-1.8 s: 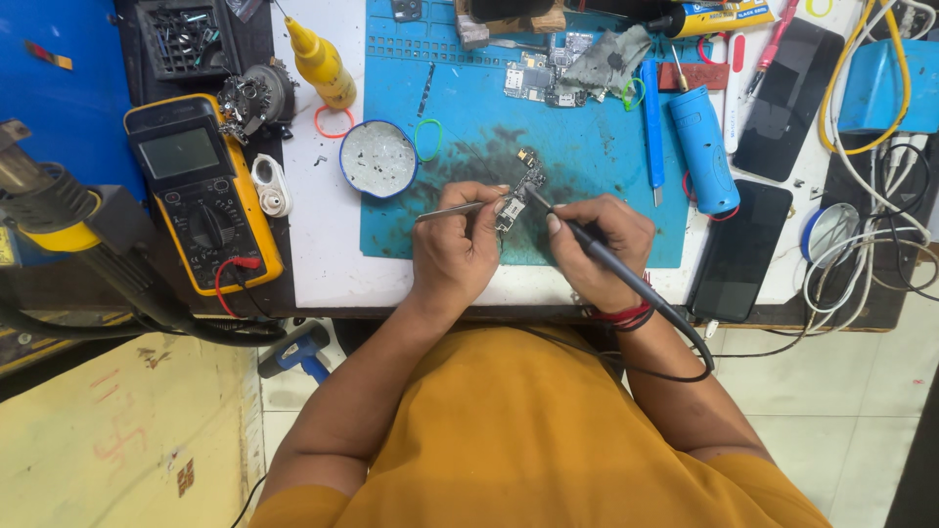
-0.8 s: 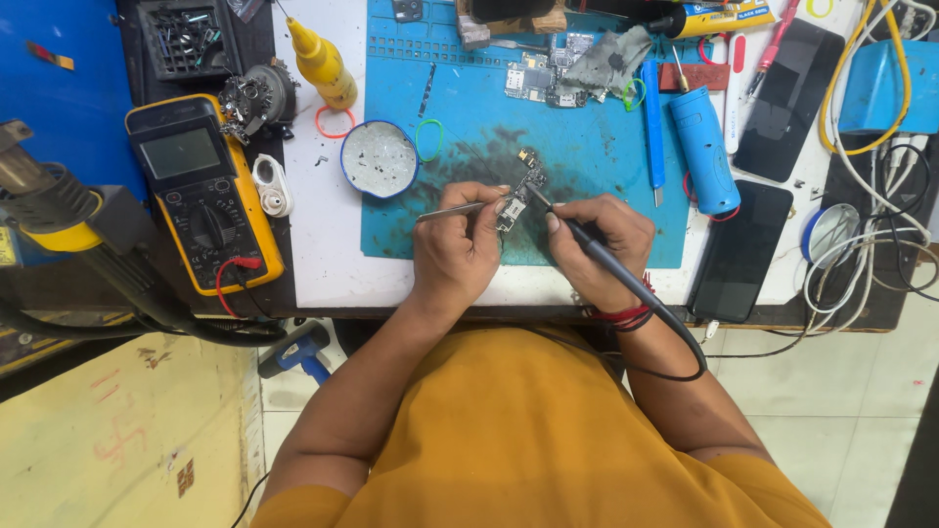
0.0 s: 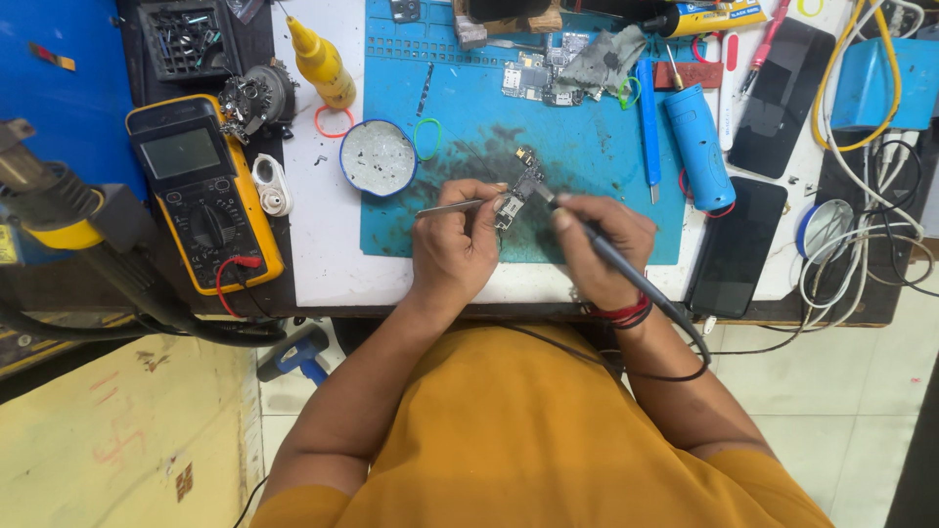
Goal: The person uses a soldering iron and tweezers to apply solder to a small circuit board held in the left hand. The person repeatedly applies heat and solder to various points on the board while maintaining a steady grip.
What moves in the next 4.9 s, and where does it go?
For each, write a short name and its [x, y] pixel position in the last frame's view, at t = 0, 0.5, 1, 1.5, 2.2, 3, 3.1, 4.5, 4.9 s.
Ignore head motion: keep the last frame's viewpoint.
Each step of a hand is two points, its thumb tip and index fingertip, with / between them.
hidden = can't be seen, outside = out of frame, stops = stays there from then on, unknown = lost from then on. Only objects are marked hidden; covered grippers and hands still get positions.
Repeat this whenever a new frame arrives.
dark corded soldering iron: [607, 252] [608, 252] [608, 252] [608, 252] [549, 240] [617, 266] [612, 267] stops
metal tweezers: [458, 207] [401, 223] [404, 227] [432, 219] [415, 214] [451, 217] stops
small narrow circuit board: [518, 194] [510, 234] [510, 234] [510, 234] [499, 212] [517, 205] stops
left hand: [496, 195]/[488, 191] [435, 207]/[425, 197] [432, 213]/[426, 204] [474, 212]/[465, 203] [460, 202]/[449, 195] [493, 210]/[491, 203] stops

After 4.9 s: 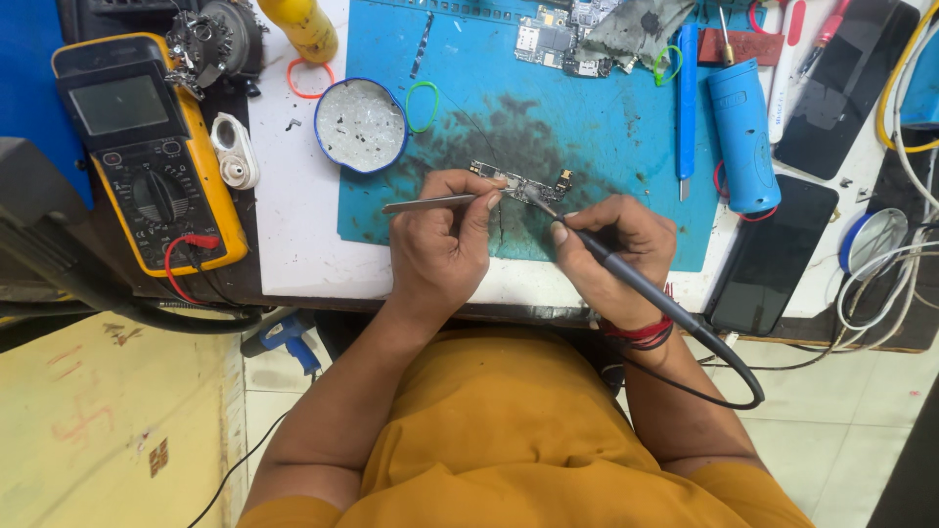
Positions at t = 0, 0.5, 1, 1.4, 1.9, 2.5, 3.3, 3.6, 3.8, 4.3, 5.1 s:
dark corded soldering iron: [621, 268] [619, 269] [621, 271] [620, 271] [577, 242] [627, 261] [614, 271] [613, 270] [613, 271] [620, 275] [625, 280]
right hand: [561, 226]/[575, 226] [560, 228]/[574, 228] [561, 229]/[575, 229] [561, 226]/[572, 224] [549, 222]/[556, 178] [580, 216]/[595, 205] [556, 231]/[570, 229] [556, 231]/[570, 229] [555, 230]/[569, 230] [557, 234]/[572, 234] [561, 237]/[575, 239]

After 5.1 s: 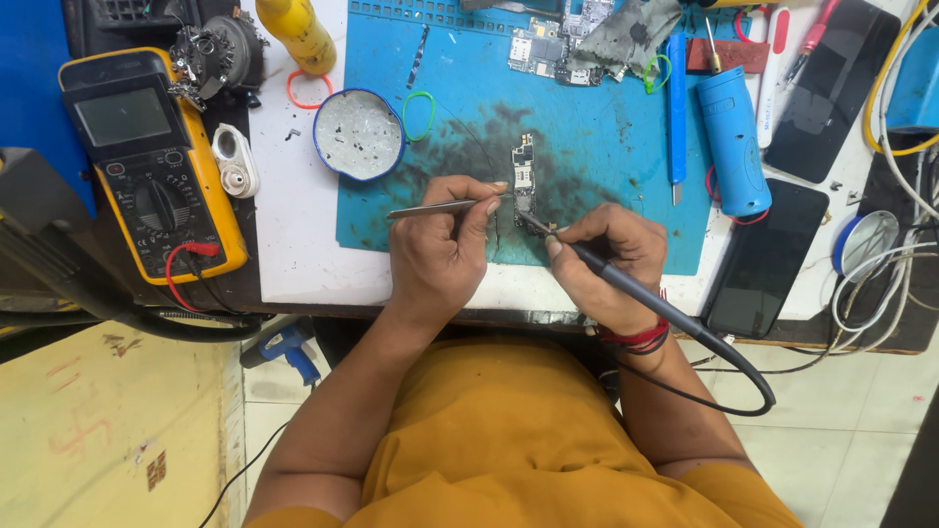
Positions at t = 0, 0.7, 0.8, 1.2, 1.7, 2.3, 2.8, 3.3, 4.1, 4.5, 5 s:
dark corded soldering iron: [621, 282] [577, 279] [565, 287] [549, 262] [565, 254] [602, 272] stops
metal tweezers: [445, 207] [444, 208] [414, 206] [398, 215] [422, 218] [435, 218] stops
small narrow circuit board: [524, 183] [524, 183] [528, 191] [508, 211] [515, 195] [529, 201] stops
left hand: [493, 196]/[489, 191] [488, 200]/[484, 195] [470, 197]/[461, 188] [459, 205]/[448, 196] [474, 209]/[468, 201] [482, 205]/[484, 195] stops
right hand: [556, 240]/[570, 242] [548, 248]/[553, 219] [533, 251]/[538, 227] [536, 217]/[524, 186] [529, 216]/[555, 173] [548, 234]/[559, 229] [547, 233]/[556, 226] stops

